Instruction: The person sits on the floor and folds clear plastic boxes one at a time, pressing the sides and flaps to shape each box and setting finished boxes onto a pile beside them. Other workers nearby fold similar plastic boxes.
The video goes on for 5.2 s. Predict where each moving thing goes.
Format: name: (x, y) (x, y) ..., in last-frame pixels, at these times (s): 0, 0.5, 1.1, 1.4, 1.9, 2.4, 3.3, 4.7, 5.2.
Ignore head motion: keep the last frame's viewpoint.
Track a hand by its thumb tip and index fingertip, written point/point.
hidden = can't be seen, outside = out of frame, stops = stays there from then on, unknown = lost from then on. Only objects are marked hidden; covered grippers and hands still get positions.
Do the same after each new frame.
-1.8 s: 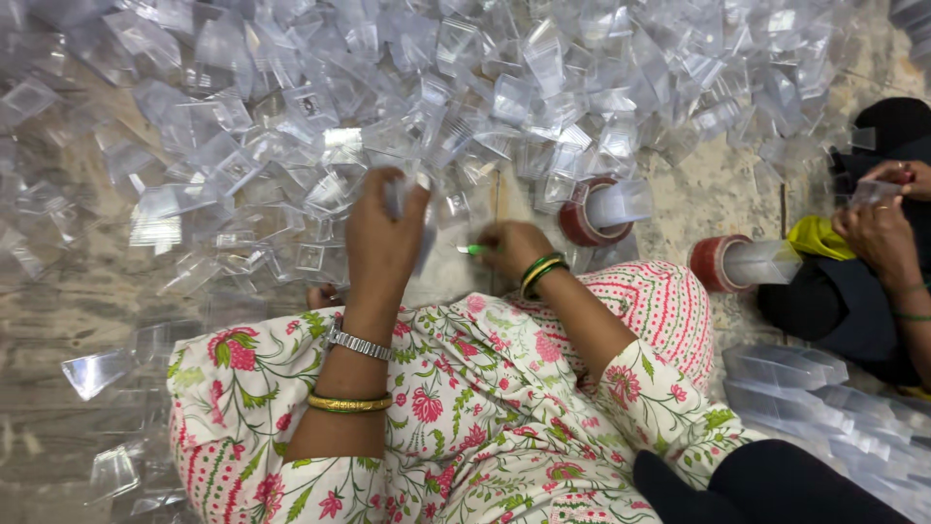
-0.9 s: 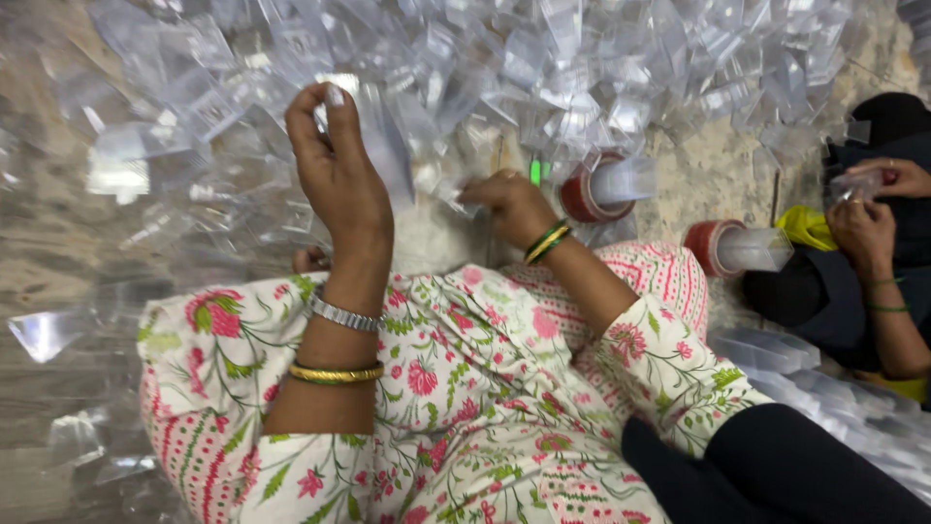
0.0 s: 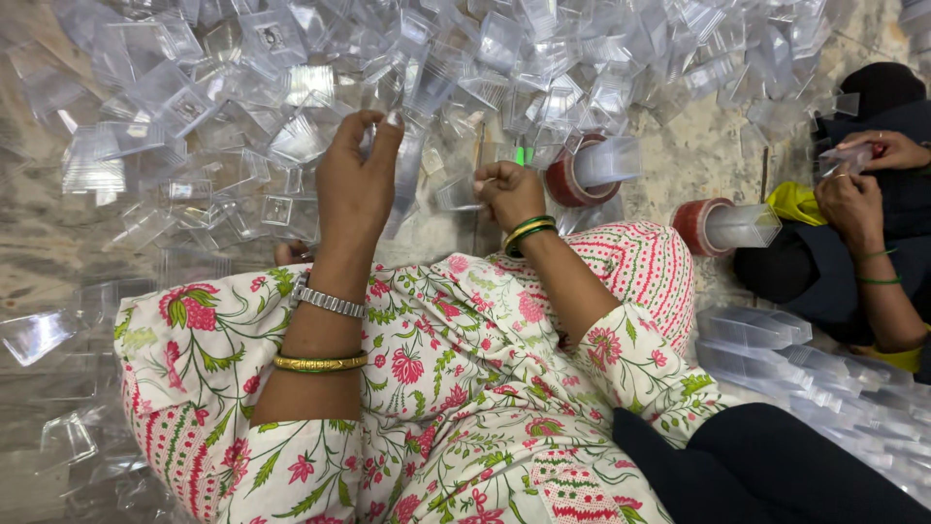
tall stack of clear plastic boxes: (403, 167) (434, 211) (358, 142) (379, 148) (404, 182) (426, 210) (431, 217) (450, 196) (501, 200)
few nested clear plastic boxes: hidden hidden (427, 171) (432, 191) (434, 195) (460, 186) (470, 181) hidden hidden
left hand: (394, 125)/(384, 127) (452, 214)/(434, 159) (332, 91)/(307, 70) (348, 94)/(343, 92) (404, 124)/(390, 117) (442, 201)/(426, 158) (455, 200)/(457, 163) (400, 133)/(441, 127) (286, 144)/(328, 140)
right hand: (474, 182)/(475, 175) (477, 192)/(470, 180) (454, 200)/(416, 181) (494, 196)/(484, 187) (438, 196)/(434, 183) (485, 196)/(481, 180) (498, 184)/(487, 178) (494, 175)/(494, 145) (543, 173)/(483, 175)

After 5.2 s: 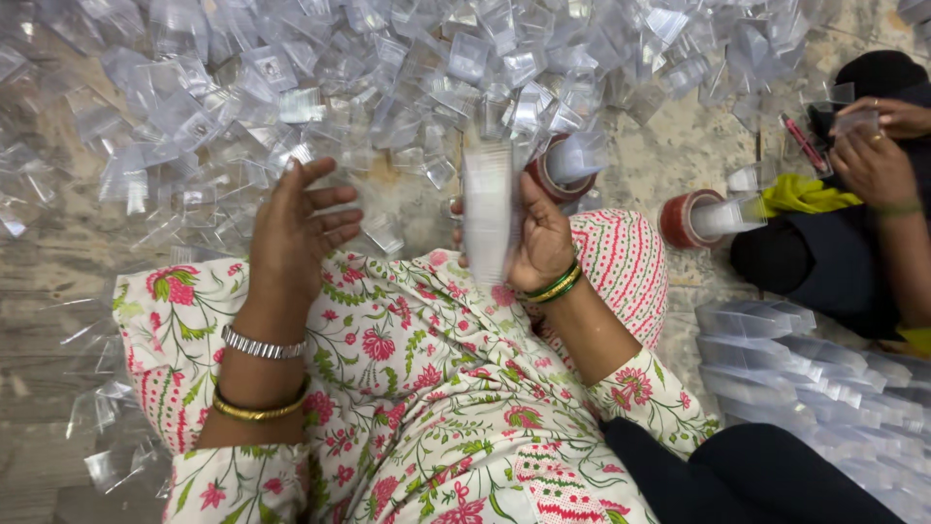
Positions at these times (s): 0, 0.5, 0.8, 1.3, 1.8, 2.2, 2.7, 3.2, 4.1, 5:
tall stack of clear plastic boxes: (489, 208) (501, 209) (580, 217) hidden hidden hidden hidden hidden hidden hidden
left hand: (292, 165)/(333, 163) (367, 186)/(372, 191) (363, 189)/(368, 191) (304, 173)/(314, 169) (337, 179)/(335, 171) (349, 190)/(341, 181) (383, 198)/(377, 188) (368, 189)/(359, 182) (418, 214)/(400, 178) (444, 236)/(415, 208)
right hand: (527, 181)/(470, 185) (548, 177)/(497, 167) (617, 183)/(556, 176) (680, 286)/(688, 249) (669, 232)/(680, 228) (459, 219)/(466, 214) (580, 174)/(602, 158) (398, 206)/(385, 166) (459, 220)/(456, 209) (466, 223)/(452, 215)

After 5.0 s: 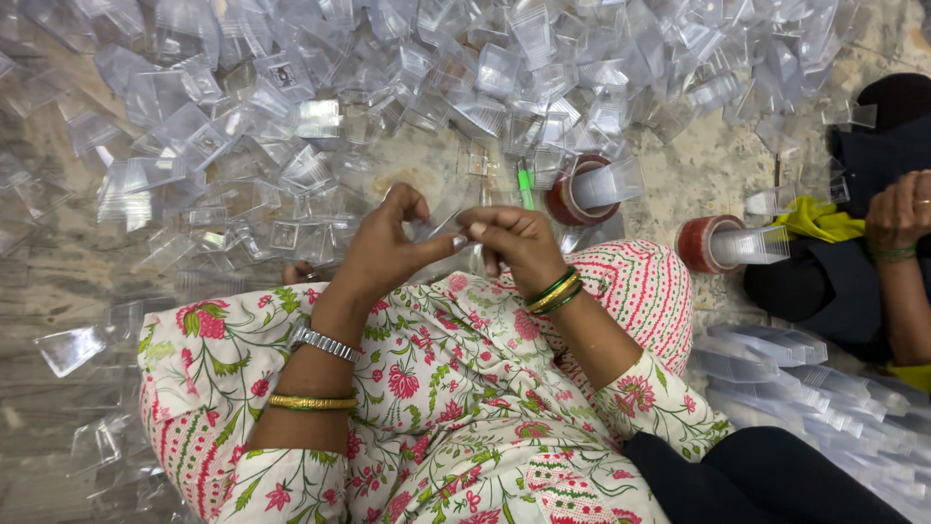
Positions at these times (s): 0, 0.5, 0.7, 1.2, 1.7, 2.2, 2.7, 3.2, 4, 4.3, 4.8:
short stack of clear plastic boxes: (432, 229) (412, 232) (411, 231) (429, 236) (422, 237) (418, 236) (414, 244) (402, 231) (394, 228) (408, 237) (427, 255)
small clear plastic box: hidden hidden hidden (455, 232) (494, 216) (490, 222) (463, 232) hidden hidden hidden hidden
small bunch of nested clear boxes: hidden hidden hidden hidden hidden hidden hidden (468, 122) (447, 175) (452, 199) (450, 225)
left hand: (455, 243)/(424, 212) (429, 219)/(410, 198) (428, 220)/(408, 199) (457, 262)/(444, 205) (454, 259)/(431, 195) (452, 264)/(430, 196) (412, 192)/(424, 202) (395, 180)/(397, 195) (418, 209)/(398, 204) (435, 229)/(412, 197) (452, 251)/(451, 199)
right hand: (477, 229)/(463, 220) (496, 207)/(496, 185) (489, 196)/(487, 183) (459, 231)/(454, 223) (492, 212)/(489, 195) (486, 222)/(477, 212) (476, 255)/(480, 240) (484, 160)/(472, 123) (446, 176)/(464, 157) (466, 204)/(467, 189) (480, 225)/(471, 219)

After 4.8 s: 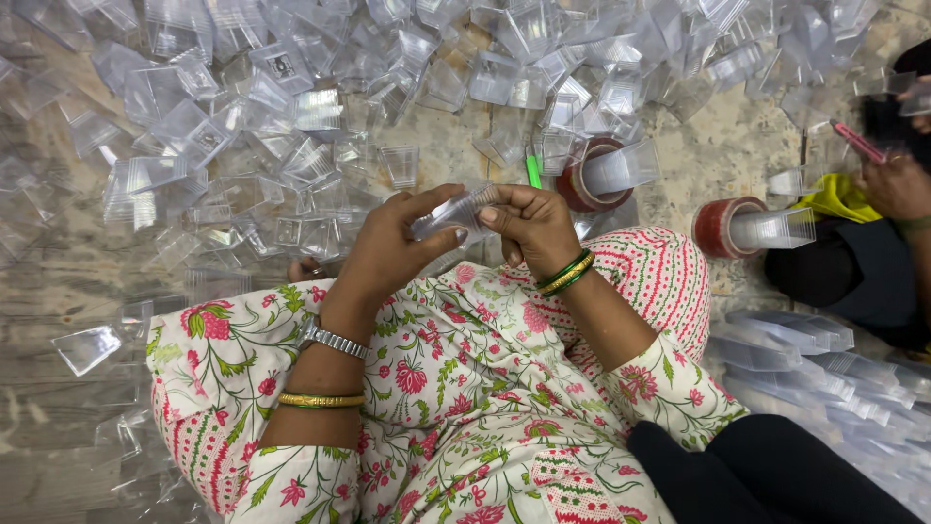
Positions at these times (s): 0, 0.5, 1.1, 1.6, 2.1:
left hand: (459, 239)/(458, 185) (461, 229)/(440, 194) (456, 229)/(459, 188) (457, 227)/(441, 199) (458, 237)/(450, 164)
right hand: (487, 212)/(479, 205) (490, 209)/(476, 202) (491, 210)/(473, 205) (496, 207)/(476, 201) (487, 230)/(465, 215)

